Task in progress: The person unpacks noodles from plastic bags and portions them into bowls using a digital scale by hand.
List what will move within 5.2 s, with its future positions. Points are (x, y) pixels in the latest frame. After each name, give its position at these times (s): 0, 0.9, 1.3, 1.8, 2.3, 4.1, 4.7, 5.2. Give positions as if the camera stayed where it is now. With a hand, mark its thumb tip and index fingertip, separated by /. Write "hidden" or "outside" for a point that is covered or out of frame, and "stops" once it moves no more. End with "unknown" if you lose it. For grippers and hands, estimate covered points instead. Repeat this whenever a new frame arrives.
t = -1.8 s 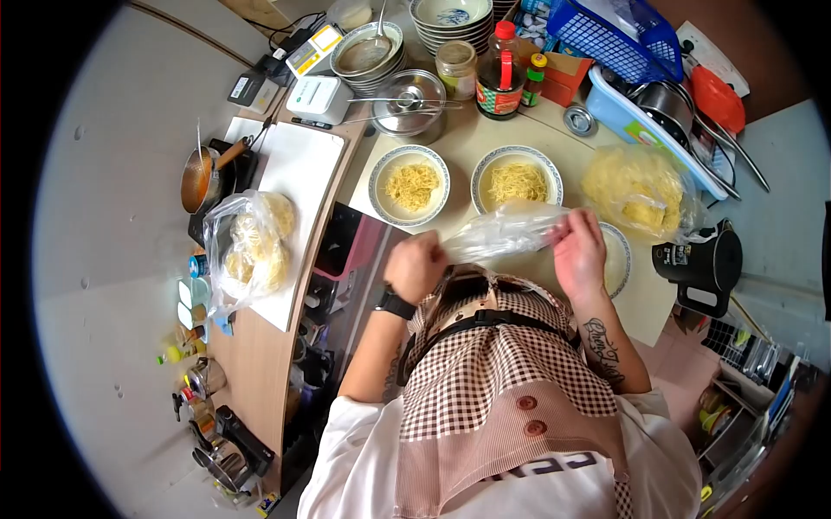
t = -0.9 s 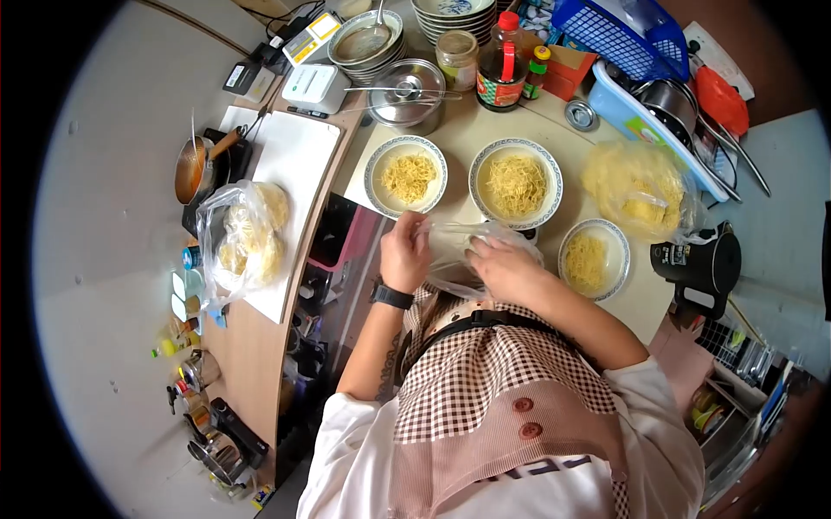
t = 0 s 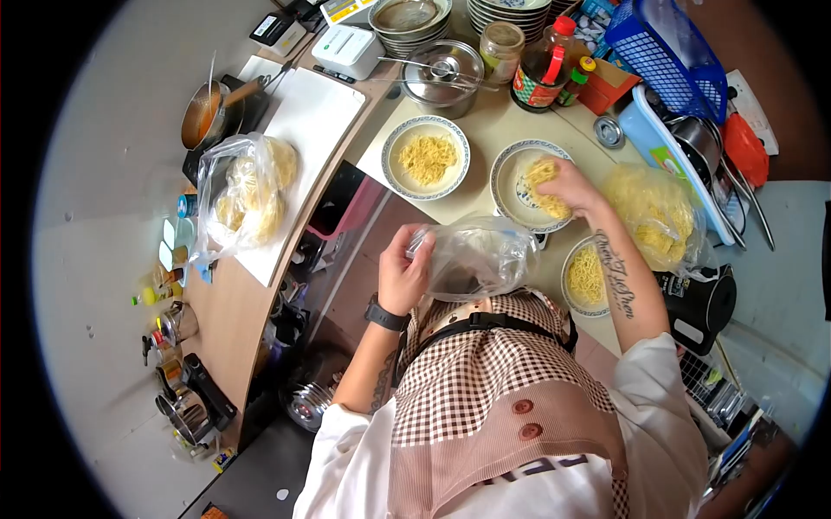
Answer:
small clear plastic bag: (475, 258) (461, 259) (455, 258) (489, 262) (489, 268) (228, 206) hidden hidden
small portion of yellow noodles: (547, 187) (448, 257) (441, 255) (485, 261) (485, 267) (228, 206) hidden hidden
large clear plastic packaging bag: (673, 36) (673, 36) (673, 36) (673, 36) (673, 36) (673, 36) (689, 27) (668, 28)
left hand: (430, 239)/(428, 237) (414, 233)/(434, 228) (404, 254)/(406, 235) (487, 299)/(503, 282) (478, 311)/(480, 303) (232, 201)/(214, 196) (687, 65)/(704, 51) (673, 23)/(675, 21)
right hand: (537, 190)/(529, 167) (498, 256)/(513, 237) (516, 252)/(513, 251) (469, 305)/(458, 273) (492, 280)/(480, 293) (510, 280)/(513, 275) (723, 66)/(719, 50) (711, 60)/(702, 49)

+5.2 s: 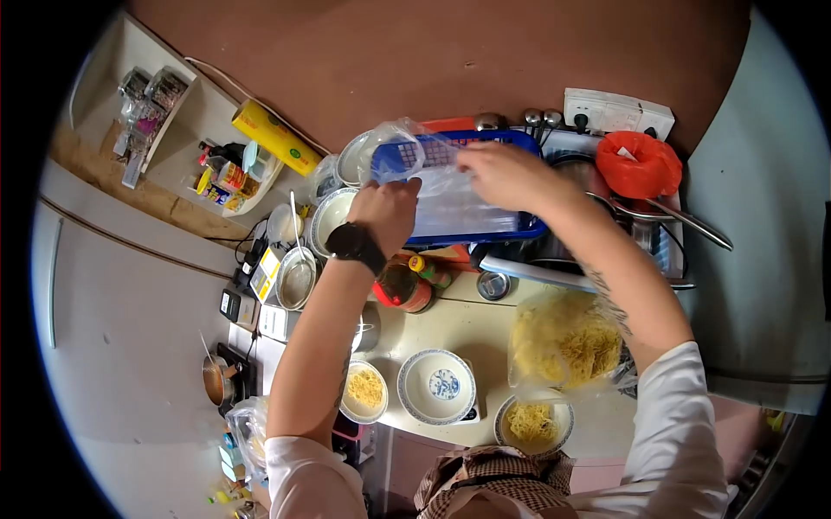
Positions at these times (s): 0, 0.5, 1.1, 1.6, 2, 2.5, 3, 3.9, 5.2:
large clear plastic packaging bag: (435, 175) (452, 181) (465, 177) (468, 183) (441, 176) stops
folded stack of plastic bags: (454, 205) (454, 205) (479, 197) (385, 151) (414, 352) (395, 449) (373, 463) (392, 460) (399, 470)
left hand: (403, 202)/(412, 186) (438, 198)/(443, 191) (457, 215)/(455, 210) (372, 178)/(368, 164) (403, 356)/(399, 322) (390, 449)/(396, 427) (386, 490)/(379, 449) (370, 464)/(375, 439) (334, 437)/(327, 429)
right hand: (475, 179)/(463, 174) (538, 198)/(540, 196) (548, 202)/(549, 181) (480, 182)/(477, 165) (461, 320)/(464, 328) (403, 447)/(403, 444) (369, 469)/(376, 446) (413, 456)/(407, 460) (447, 480)/(442, 466)

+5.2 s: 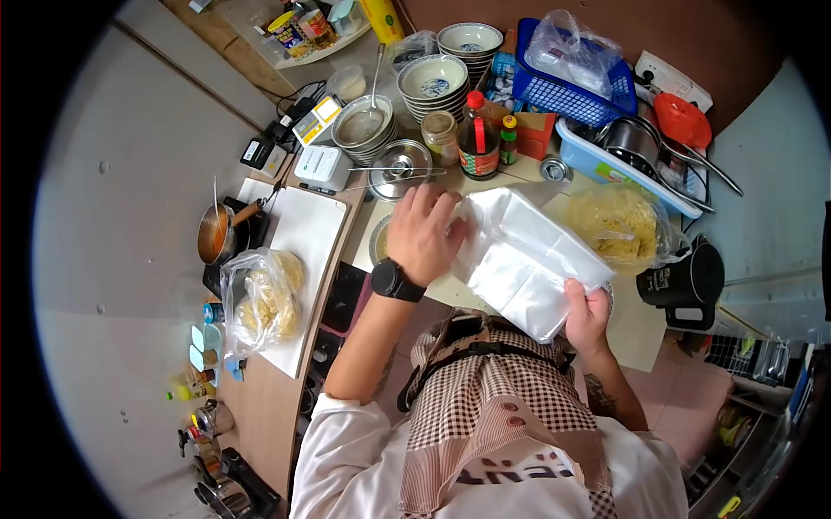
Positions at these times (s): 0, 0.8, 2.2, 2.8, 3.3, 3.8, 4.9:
folded stack of plastic bags: (527, 262) (524, 260) (517, 315) (631, 212) (586, 69) (576, 76) (576, 76)
left hand: (456, 215)/(456, 199) (462, 195)/(465, 184) (487, 269)/(478, 262) (354, 234)/(354, 229) (430, 399)/(426, 401) (431, 404)/(430, 412) outside/(565, 517)
right hand: (571, 281)/(560, 271) (551, 291)/(543, 282) (532, 292)/(534, 284) (654, 193)/(650, 179) (570, 35)/(563, 32) (595, 28)/(597, 35) outside

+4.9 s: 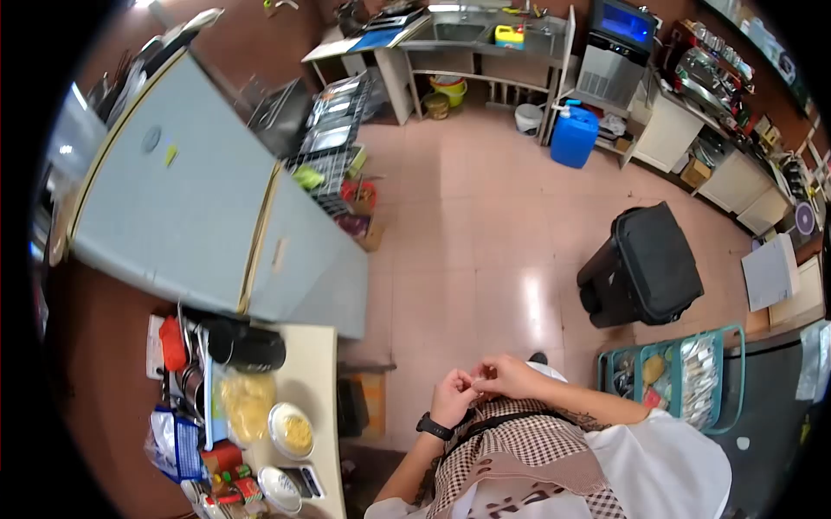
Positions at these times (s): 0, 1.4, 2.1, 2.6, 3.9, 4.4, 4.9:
torn plastic scrap: (475, 380) (646, 269) (663, 267) hidden hidden hidden hidden
left hand: (480, 384)/(477, 384) (521, 295)/(514, 301) (555, 296)/(554, 301) (516, 407)/(516, 410) (341, 473)/(347, 475) (272, 477)/(272, 477) (222, 416)/(214, 418)
right hand: (476, 385)/(478, 380) (646, 267)/(647, 266) (657, 268)/(655, 268) (589, 292)/(592, 301) (231, 402)/(231, 401) (247, 421)/(235, 399) (216, 399)/(212, 394)

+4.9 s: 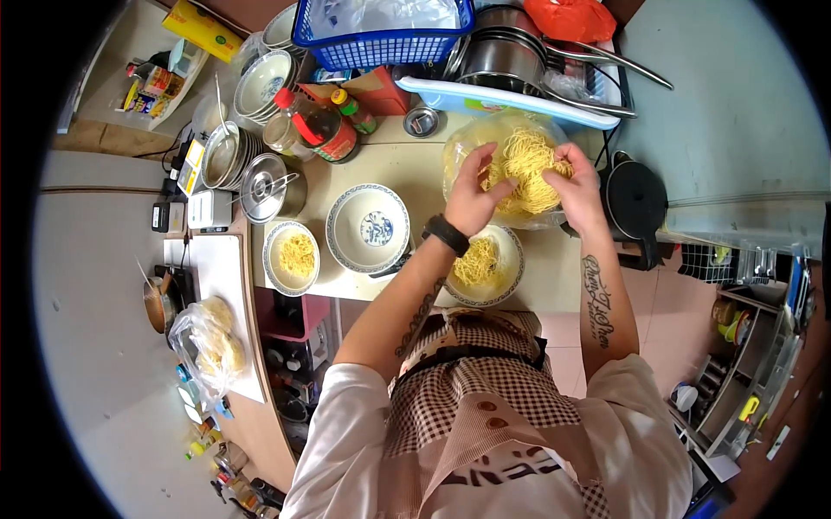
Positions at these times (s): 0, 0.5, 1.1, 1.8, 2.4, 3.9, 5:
large clump of yellow noodles: (527, 170) (524, 156) (538, 171) (518, 177) (563, 160) (329, 137) (298, 244)
small portion of yellow noodles: hidden hidden hidden hidden hidden (342, 222) (372, 229)
left hand: (513, 186)/(496, 148) (506, 139)/(504, 125) (516, 178)/(513, 145) (525, 151)/(520, 124) (483, 205)/(467, 193) (332, 218)/(324, 196) (343, 237)/(344, 213)
right hand: (543, 172)/(551, 162) (553, 153)/(562, 140) (557, 167)/(552, 152) (525, 179)/(529, 147) (620, 119)/(620, 99) (184, 77)/outside unknown

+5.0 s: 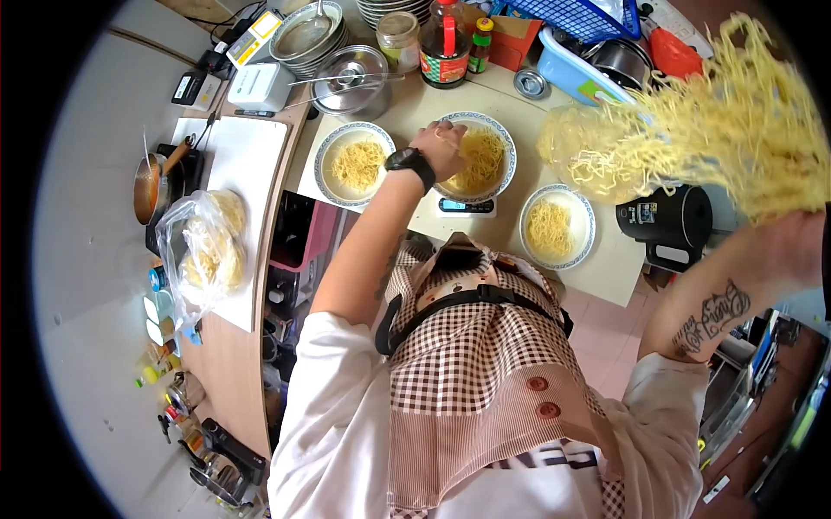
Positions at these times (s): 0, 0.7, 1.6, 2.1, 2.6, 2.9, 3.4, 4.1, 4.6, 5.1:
large clump of yellow noodles: (727, 130) (574, 226) (557, 231) stops
small clear plastic bag: hidden hidden hidden hidden outside outside outside (665, 39) (569, 192) (533, 154)
left hand: (454, 152)/(461, 130) (437, 218)/(441, 204) (450, 244)/(451, 233) (432, 274)/(430, 263) (418, 265)/(417, 256) (419, 265)/(419, 255) (419, 270)/(419, 261) (627, 94)/(614, 64) (590, 124)/(573, 131) (485, 125)/(465, 129)

